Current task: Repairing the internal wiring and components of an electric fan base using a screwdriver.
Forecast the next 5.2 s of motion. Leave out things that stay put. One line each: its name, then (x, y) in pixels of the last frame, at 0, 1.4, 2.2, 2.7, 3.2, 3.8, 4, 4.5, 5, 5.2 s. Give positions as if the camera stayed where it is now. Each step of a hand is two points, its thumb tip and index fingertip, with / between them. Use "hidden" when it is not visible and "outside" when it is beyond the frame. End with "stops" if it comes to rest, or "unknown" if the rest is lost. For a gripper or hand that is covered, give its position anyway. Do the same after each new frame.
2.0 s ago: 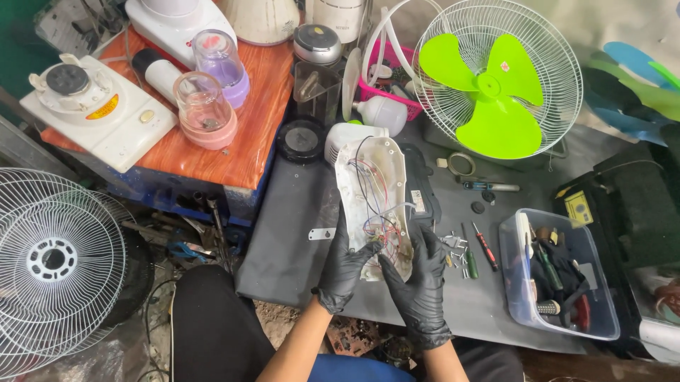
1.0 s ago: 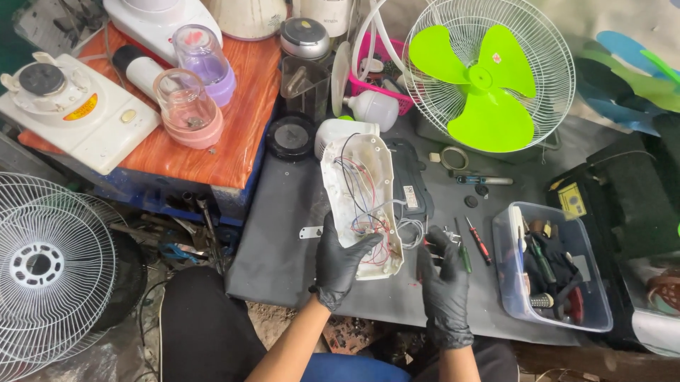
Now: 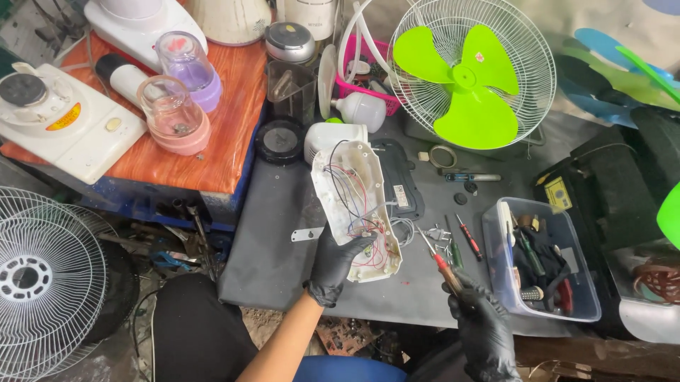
white fan base with exposed wiring: (355, 209) (357, 211) (360, 216) stops
screwdriver with red and brown handle: (441, 263) (388, 284) stops
left hand: (374, 234)/(357, 205) (372, 239)/(359, 212) (377, 243)/(366, 219) stops
right hand: (461, 295)/(452, 272) (403, 309)/(393, 283) (390, 291)/(402, 312) (381, 298)/(392, 285) (400, 310)/(391, 277) (389, 302)/(389, 315) (391, 307)/(387, 299) (392, 292)/(406, 310) (390, 288)/(394, 299) (389, 295)/(394, 308)

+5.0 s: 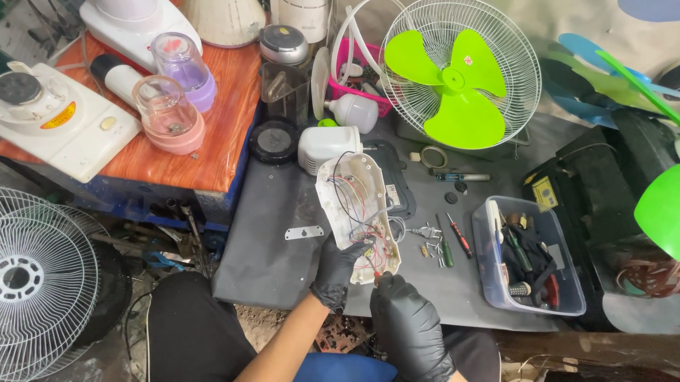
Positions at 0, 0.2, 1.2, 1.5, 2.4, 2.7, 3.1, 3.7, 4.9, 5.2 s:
left hand: (371, 243)/(360, 221) (372, 243)/(360, 220) (371, 243)/(358, 220) (371, 244)/(359, 223) (372, 247)/(357, 223) (372, 248)/(358, 226) (373, 251)/(360, 228) (375, 257)/(366, 234) (364, 259)/(361, 239) (364, 260)/(362, 242)
right hand: (381, 282)/(385, 293) (380, 289)/(386, 302) (379, 287)/(385, 295) (393, 287)/(384, 301) (386, 292)/(404, 322) (379, 300)/(387, 306) (383, 297)/(385, 294) (389, 298)/(381, 286) (383, 296)/(390, 320) (380, 293)/(387, 313)

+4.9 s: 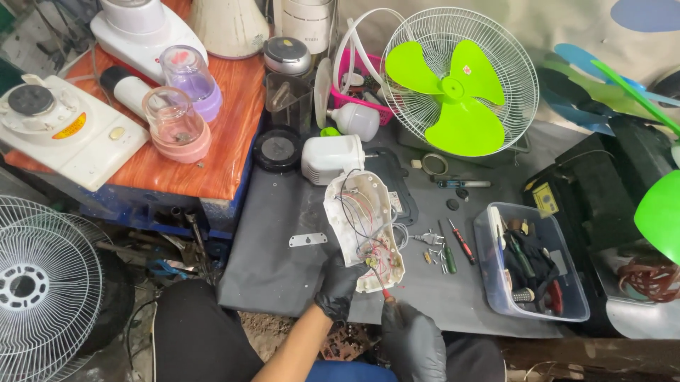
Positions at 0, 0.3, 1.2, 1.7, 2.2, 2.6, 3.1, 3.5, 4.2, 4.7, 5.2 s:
right hand: (390, 302)/(397, 327) (387, 300)/(393, 320) (388, 299)/(392, 317) (386, 298)/(396, 314) (386, 297)/(387, 306) (390, 295)/(405, 312) (385, 297)/(399, 305) (387, 296)/(398, 311) (392, 298)/(401, 314) (390, 303)/(401, 314) (397, 305)/(396, 312)

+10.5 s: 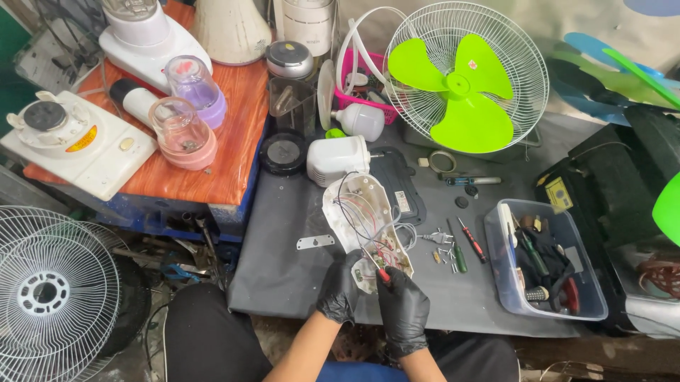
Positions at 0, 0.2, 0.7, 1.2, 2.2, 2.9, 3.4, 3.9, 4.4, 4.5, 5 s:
screwdriver with red and brown handle: (384, 275) (382, 275) (380, 278) (430, 284) (446, 265) (438, 268) (421, 304) (394, 288) stops
left hand: (357, 249)/(363, 247) (358, 250)/(364, 244) (358, 250)/(357, 241) (359, 252)/(354, 234) (360, 255)/(359, 244) (366, 253)/(363, 239) (366, 250)/(362, 234) (371, 253)/(366, 235) (370, 253)/(366, 233) stops
right hand: (382, 275)/(384, 283) (382, 276)/(383, 283) (383, 282)/(382, 286) (408, 280)/(407, 275) (440, 262)/(438, 257) (432, 278)/(442, 254) (425, 319)/(420, 301) (394, 306)/(398, 283) (391, 297)/(395, 282) stops

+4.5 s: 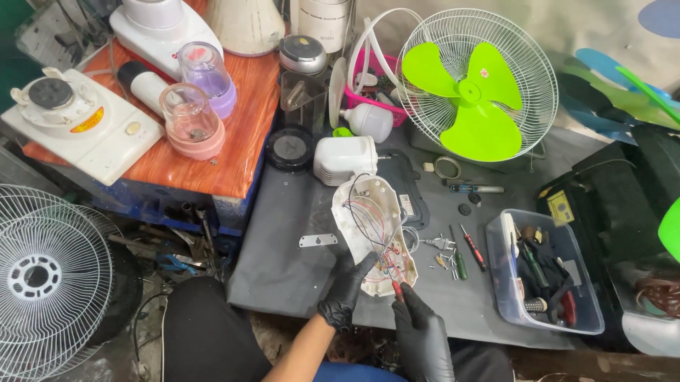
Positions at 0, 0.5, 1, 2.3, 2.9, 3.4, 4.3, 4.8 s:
left hand: (375, 253)/(372, 233) (374, 251)/(367, 231) (375, 251)/(373, 234) (373, 262)/(369, 237) (370, 268)/(370, 236) (367, 272)/(370, 235) (366, 270)/(361, 234) (371, 269)/(367, 236)
right hand: (398, 302)/(402, 287) (398, 301)/(400, 283) (400, 294)/(403, 286) (398, 294)/(399, 294) (402, 291)/(410, 270) (404, 297)/(402, 306) (395, 296)/(401, 281) (407, 318)/(401, 275)

